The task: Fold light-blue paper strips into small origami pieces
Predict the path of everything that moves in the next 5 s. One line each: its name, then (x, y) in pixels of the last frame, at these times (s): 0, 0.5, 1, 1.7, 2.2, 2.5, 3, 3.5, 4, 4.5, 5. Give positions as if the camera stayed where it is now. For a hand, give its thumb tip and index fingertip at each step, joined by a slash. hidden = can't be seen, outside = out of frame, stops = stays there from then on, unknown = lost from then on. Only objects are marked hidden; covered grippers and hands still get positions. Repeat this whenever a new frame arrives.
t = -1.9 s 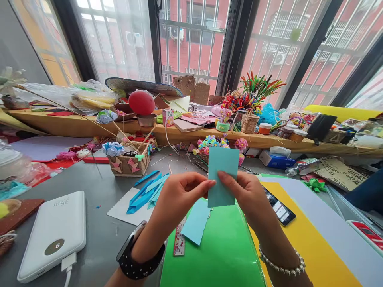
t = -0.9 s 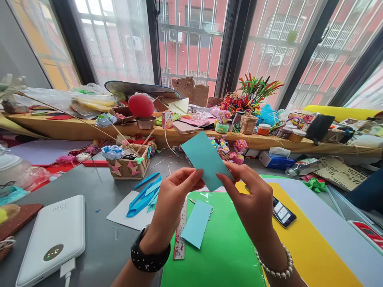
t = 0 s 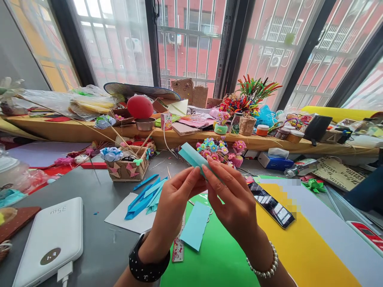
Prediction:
light-blue paper strip: (198, 163) (196, 171) (221, 196) (222, 200) (223, 201) (221, 208) (222, 212) (214, 198) (215, 197) (209, 189) (210, 187)
left hand: (201, 172)/(207, 170) (199, 172)/(200, 183) (222, 195)/(220, 206) (224, 197)/(215, 212) (220, 195)/(214, 214) (220, 198)/(213, 222) (221, 196)/(214, 222) (210, 182)/(208, 209) (211, 182)/(210, 210) (206, 179)/(205, 203) (204, 177)/(204, 201)
right hand: (212, 187)/(203, 167) (210, 193)/(200, 181) (223, 177)/(218, 176) (225, 176)/(219, 180) (225, 177)/(220, 183) (224, 178)/(221, 183) (226, 178)/(222, 189) (215, 181)/(218, 200) (215, 180)/(219, 199) (211, 183)/(214, 205) (209, 184)/(224, 205)

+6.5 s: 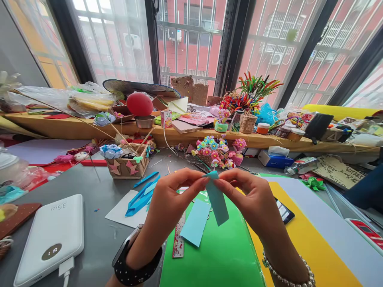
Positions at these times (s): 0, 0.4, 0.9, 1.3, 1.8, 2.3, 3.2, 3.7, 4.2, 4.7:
light-blue paper strip: (216, 197) (217, 197) (214, 185) (205, 176) (205, 178) (207, 182) (211, 182) (214, 178) stops
left hand: (209, 183)/(211, 181) (207, 183)/(210, 184) (207, 182)/(210, 182) (191, 172)/(195, 172) (196, 173)/(198, 174) (199, 185)/(203, 186) (201, 184)/(207, 185) (197, 182)/(200, 184) (192, 177)/(196, 175) (194, 182)/(198, 185)
right hand: (216, 182)/(216, 185) (215, 185)/(212, 187) (215, 185)/(211, 186) (220, 177)/(215, 179) (213, 180)/(210, 179) (218, 184)/(212, 188) (218, 184)/(211, 184) (225, 177)/(220, 172) (225, 177)/(220, 178) (229, 176)/(221, 172)

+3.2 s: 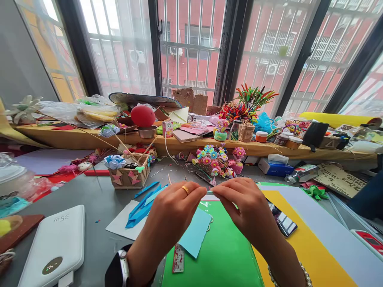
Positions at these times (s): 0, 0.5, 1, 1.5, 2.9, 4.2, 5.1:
light-blue paper strip: (209, 192) (212, 188) (212, 185) (210, 187) (211, 193) (208, 189) (199, 194)
left hand: (200, 194)/(206, 195) (196, 192)/(199, 194) (192, 187)/(196, 185) (194, 193)/(198, 195) (193, 192)/(199, 195) (188, 190)/(193, 190) (201, 198)/(205, 180)
right hand: (217, 194)/(210, 194) (223, 187)/(219, 182) (223, 187)/(218, 188) (228, 185)/(220, 182) (215, 192)/(213, 187) (228, 182)/(224, 182) (201, 223)/(206, 201)

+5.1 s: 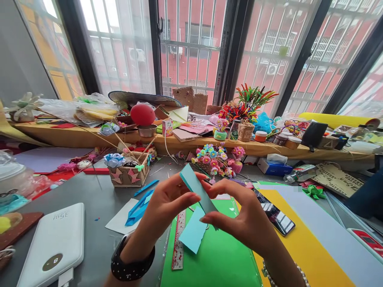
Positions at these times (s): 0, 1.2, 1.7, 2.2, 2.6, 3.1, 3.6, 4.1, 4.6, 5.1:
light-blue paper strip: (199, 192) (215, 198) (209, 199) (207, 200) (205, 203) (201, 203) (199, 203) (203, 207) (200, 210) (195, 213)
left hand: (202, 195)/(206, 179) (215, 195)/(218, 180) (210, 190)/(211, 187) (208, 189)/(210, 179) (207, 183)/(203, 175) (203, 180)/(194, 169) (204, 181)/(192, 168) (212, 189)/(201, 175) (212, 189)/(204, 177) (208, 191)/(201, 182)
right hand: (202, 221)/(207, 199) (222, 184)/(220, 177) (222, 182)/(219, 179) (218, 189)/(209, 175) (216, 194)/(208, 180) (213, 194)/(204, 182) (211, 191)/(205, 183) (213, 183)/(212, 186) (212, 183)/(212, 191) (207, 187)/(208, 197)

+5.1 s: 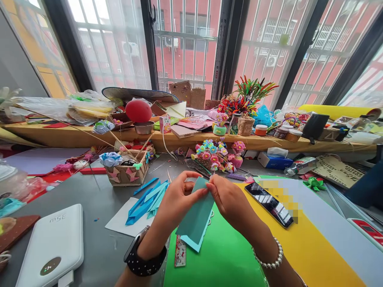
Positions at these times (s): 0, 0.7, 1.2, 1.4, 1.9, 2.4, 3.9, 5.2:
light-blue paper strip: (196, 211) (192, 208) (189, 210) (189, 215) (197, 190) (195, 182) (199, 184) (202, 183)
left hand: (209, 188)/(201, 179) (203, 196)/(197, 190) (202, 199)/(196, 191) (202, 206)/(200, 195) (193, 182)/(193, 186) (202, 190)/(199, 191) (199, 192)/(192, 184) (202, 194)/(195, 184)
right hand: (207, 184)/(209, 194) (200, 192)/(205, 202) (199, 194)/(204, 206) (198, 195)/(204, 206) (209, 185)/(211, 192) (206, 186)/(207, 196) (207, 194)/(201, 193) (203, 195)/(202, 195)

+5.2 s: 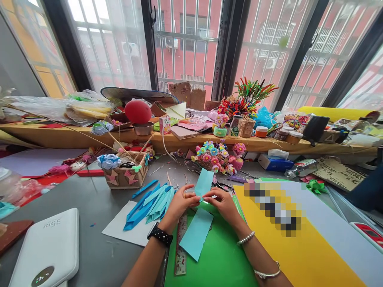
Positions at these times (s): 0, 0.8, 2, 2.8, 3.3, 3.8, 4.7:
light-blue paper strip: (203, 185) (203, 185) (199, 184) (193, 182) (190, 182) (197, 185) (204, 193)
left hand: (203, 197)/(195, 186) (206, 203)/(198, 189) (205, 197)/(195, 185) (204, 192)/(192, 190) (201, 191)/(188, 187) (206, 196)/(194, 187) (211, 208)/(203, 192)
right hand: (204, 197)/(203, 198) (205, 194)/(203, 196) (205, 192)/(206, 198) (204, 193)/(205, 203) (201, 194)/(203, 202) (205, 192)/(207, 199) (212, 187)/(209, 192)

